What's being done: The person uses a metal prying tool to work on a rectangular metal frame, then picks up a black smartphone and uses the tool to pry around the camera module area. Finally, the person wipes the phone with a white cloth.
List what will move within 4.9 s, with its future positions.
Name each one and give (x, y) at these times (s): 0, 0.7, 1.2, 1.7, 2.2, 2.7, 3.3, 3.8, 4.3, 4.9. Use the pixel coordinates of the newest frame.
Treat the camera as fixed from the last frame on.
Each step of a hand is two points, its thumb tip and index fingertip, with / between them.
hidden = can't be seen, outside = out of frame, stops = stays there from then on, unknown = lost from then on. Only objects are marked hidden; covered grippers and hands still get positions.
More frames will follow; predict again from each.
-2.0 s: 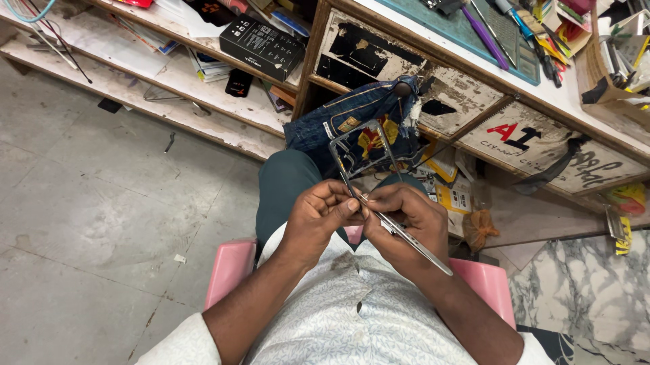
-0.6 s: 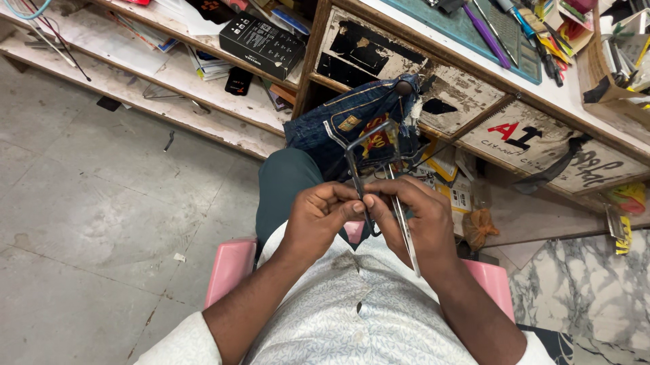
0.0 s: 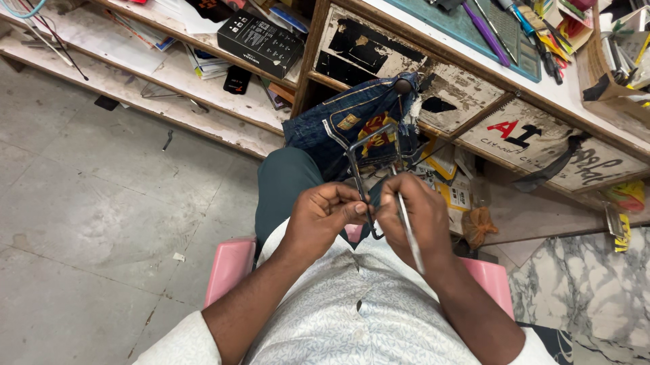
rectangular metal phone frame: (373, 178) (363, 168) (364, 166) (365, 165) (365, 164) (365, 164) (358, 171) (371, 143) (378, 84) (362, 99)
metal tweezers (prying tool): (407, 223) (449, 217) (462, 216) (470, 217) (471, 217) (473, 221) (452, 212) (448, 189) (476, 94) outside
left hand: (362, 207)/(363, 200) (341, 186)/(346, 181) (341, 186)/(344, 177) (342, 185)/(344, 182) (343, 188)/(344, 182) (342, 185)/(349, 183) (349, 199)/(355, 196) (377, 164)/(379, 159) (380, 107)/(384, 105) (368, 123)/(373, 124)
right hand: (385, 197)/(390, 196) (409, 200)/(418, 194) (424, 195)/(432, 188) (432, 194)/(442, 186) (431, 194)/(443, 187) (430, 197)/(446, 188) (416, 194)/(427, 186) (401, 187)/(431, 164) (435, 100)/(459, 72) (425, 14)/outside

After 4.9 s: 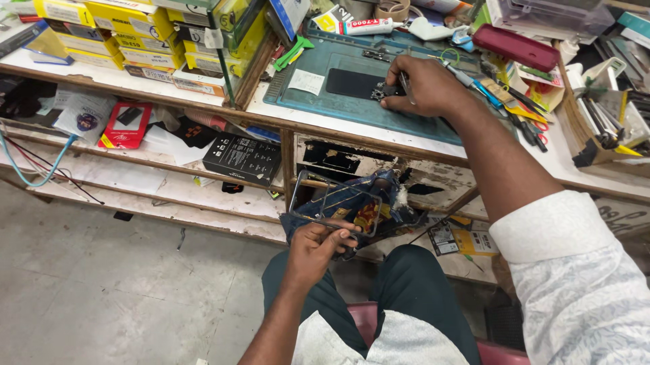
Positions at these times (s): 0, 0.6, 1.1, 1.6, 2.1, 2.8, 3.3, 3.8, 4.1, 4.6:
rectangular metal phone frame: (335, 205) (330, 201) (351, 54) (364, 29) (367, 56) (355, 61) (353, 57) (350, 60) (352, 59) hidden
metal tweezers (prying tool): (405, 83) (416, 42) (438, 59) (417, 57) (408, 65) (390, 89) (398, 62) (389, 91) (389, 93) (400, 59)
black smartphone back panel: (366, 86) (366, 86) (366, 86) (366, 86) (366, 86) (366, 86) (366, 86) (366, 86) (360, 88) (362, 50)
small black and silver motherboard cover: (384, 92) (384, 92) (384, 92) (384, 92) (384, 92) (380, 94) (379, 56) (372, 58) (372, 58) hidden
left hand: (345, 230)/(352, 227) (340, 228)/(347, 223) (365, 88)/(370, 85) (375, 56)/(376, 53) (331, 57)/(319, 45) (330, 68)/(322, 62) (332, 67)/(325, 65) (328, 66)/(321, 66) (327, 57)/(320, 61) (327, 47)/(318, 33)
right hand: (384, 108)/(395, 82) (391, 48)/(394, 45) (405, 58)/(404, 53) (387, 77)/(389, 21) (386, 86)/(386, 47) (384, 120)/(382, 87) (381, 77)/(395, 49) (380, 113)/(381, 84) (382, 114)/(381, 85) (385, 49)/(385, 43)

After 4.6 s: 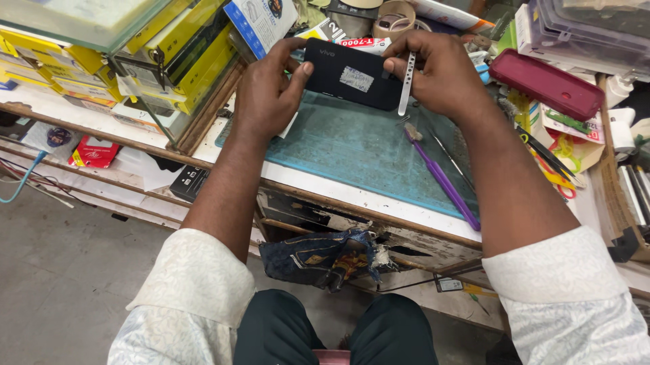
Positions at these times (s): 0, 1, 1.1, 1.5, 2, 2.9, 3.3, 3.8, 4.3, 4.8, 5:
metal tweezers (prying tool): (407, 81) (406, 80) (409, 78) (408, 79) (396, 87) (385, 101) (385, 96) (407, 72) outside outside outside
black smartphone back panel: (351, 75) (351, 76) (353, 75) (347, 68) (342, 69) (328, 81) (326, 80) (334, 49) outside outside outside
left hand: (307, 66)/(299, 46) (297, 67)/(300, 47) (297, 72)/(299, 43) (314, 79)/(295, 27) (305, 70)/(304, 58) (291, 47)/(294, 58) (289, 49)/(294, 56) (258, 48)/(274, 54) (267, 280)/(340, 280) outside outside
right hand: (387, 67)/(389, 59) (381, 70)/(376, 55) (384, 66)/(383, 51) (379, 80)/(377, 54) (367, 91)/(362, 65) (359, 100)/(354, 75) (357, 96)/(353, 73) (380, 71)/(390, 53) (358, 356)/(353, 363) outside outside

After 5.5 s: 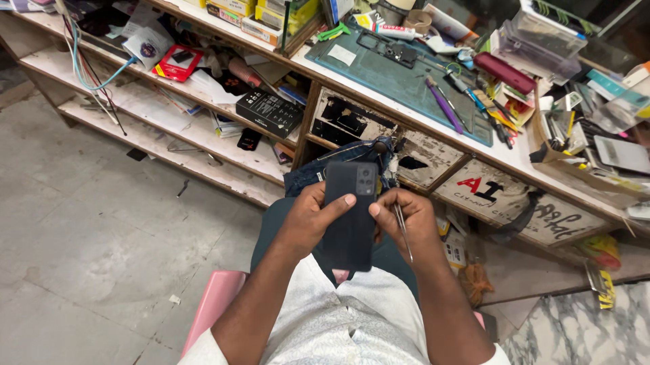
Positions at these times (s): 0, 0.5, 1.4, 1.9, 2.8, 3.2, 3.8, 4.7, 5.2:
metal tweezers (prying tool): (402, 229) (450, 216) (439, 224) (435, 223) (444, 225) (443, 223) (438, 227) stops
black smartphone back panel: (350, 216) (348, 232) (347, 237) (348, 237) (352, 240) (352, 237) (352, 236) (350, 238) (354, 244)
left hand: (350, 199)/(358, 196) (353, 203)/(371, 177) (357, 209)/(376, 191) (361, 211)/(377, 193) (365, 213)/(382, 198) (364, 212)/(381, 197) (363, 209)/(379, 196) (364, 213)/(377, 202) (368, 220)/(384, 205)
right hand: (373, 209)/(374, 214) (456, 198)/(409, 187) (409, 203)/(405, 193) (405, 207)/(401, 196) (409, 210)/(405, 200) (409, 207)/(406, 198) (405, 207)/(402, 199) (401, 209)/(400, 199) (402, 212)/(400, 202)

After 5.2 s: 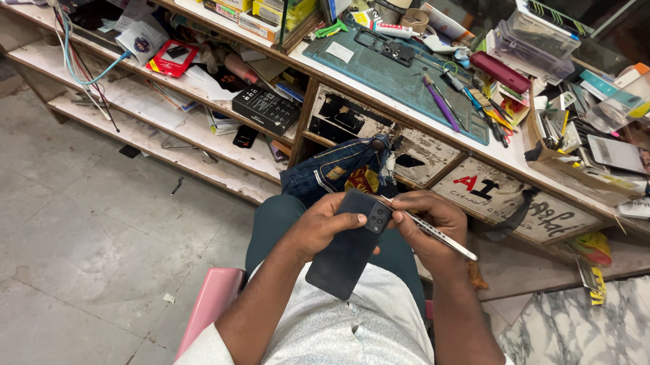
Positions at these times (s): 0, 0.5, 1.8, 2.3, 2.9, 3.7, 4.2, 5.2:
metal tweezers (prying tool): (430, 229) (428, 231) (430, 230) (424, 229) (412, 229) (398, 232) (429, 229) (409, 243)
black smartphone back panel: (348, 244) (346, 246) (347, 246) (345, 246) (347, 253) (328, 193) (345, 185) (332, 170)
left hand: (363, 220)/(378, 207) (364, 222)/(380, 207) (363, 222)/(379, 208) (364, 222)/(378, 213) (370, 228)/(379, 221) (313, 163)/(325, 141) (341, 183)/(348, 198) (335, 173)/(346, 186)
right hand: (396, 214)/(395, 204) (392, 218)/(391, 208) (393, 215)/(392, 207) (388, 218)/(385, 206) (376, 215)/(375, 203) (360, 225)/(367, 219) (396, 210)/(401, 207) (379, 225)/(372, 222)

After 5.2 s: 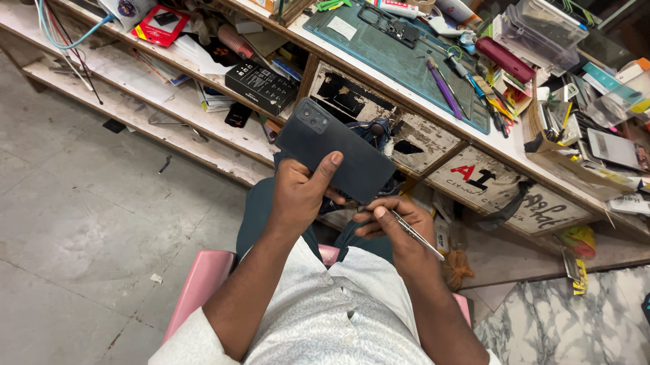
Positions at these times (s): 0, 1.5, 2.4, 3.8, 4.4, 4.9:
metal tweezers (prying tool): (410, 229) (407, 226) (429, 227) (455, 229) (456, 231) (468, 176)
black smartphone back panel: (335, 151) (352, 163) (356, 165) (376, 174) (377, 175) (358, 162)
left hand: (338, 154)/(349, 169) (357, 171)/(363, 185) (339, 158)/(351, 161) (346, 169)/(356, 173) (346, 169)/(356, 171) (331, 152)/(336, 152)
right hand: (380, 210)/(372, 207) (373, 206)/(369, 204) (401, 200)/(392, 207) (428, 195)/(418, 201) (431, 195)/(420, 201) (445, 164)/(434, 157)

